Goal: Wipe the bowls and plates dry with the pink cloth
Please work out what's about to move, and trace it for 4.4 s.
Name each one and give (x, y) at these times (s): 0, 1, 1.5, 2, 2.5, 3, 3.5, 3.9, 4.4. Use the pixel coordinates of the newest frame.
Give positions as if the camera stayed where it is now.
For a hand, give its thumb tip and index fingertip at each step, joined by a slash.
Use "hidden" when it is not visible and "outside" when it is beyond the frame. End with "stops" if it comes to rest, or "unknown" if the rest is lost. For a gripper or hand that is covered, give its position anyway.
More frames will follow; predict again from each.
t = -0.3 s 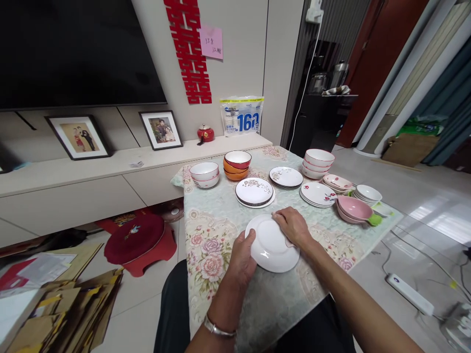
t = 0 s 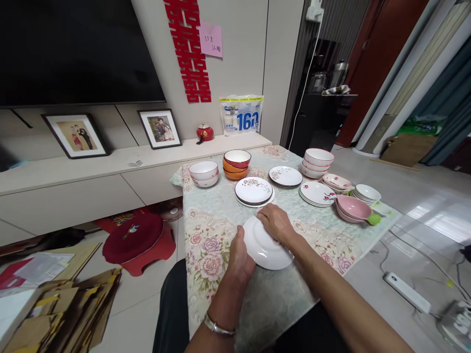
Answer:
white plate: (268, 242) (268, 242) (264, 240) (269, 235) (266, 233) (270, 230) (270, 230) (269, 232) (264, 238)
pink cloth: hidden hidden (261, 232) (246, 242) (273, 235) (277, 228) (278, 229) (276, 230) (268, 232)
left hand: (243, 225)/(255, 223) (236, 224)/(249, 222) (236, 222)/(256, 217) (231, 224)/(249, 221) (242, 223)/(253, 213) (257, 230)/(257, 214) (259, 232)/(259, 219) (256, 234)/(257, 220) (253, 232)/(253, 223)
right hand: (259, 214)/(259, 219) (243, 236)/(242, 239) (258, 226)/(257, 228) (251, 252)/(248, 257) (261, 220)/(256, 217) (268, 214)/(263, 210) (270, 215)/(265, 212) (268, 217)/(264, 214) (263, 224)/(257, 222)

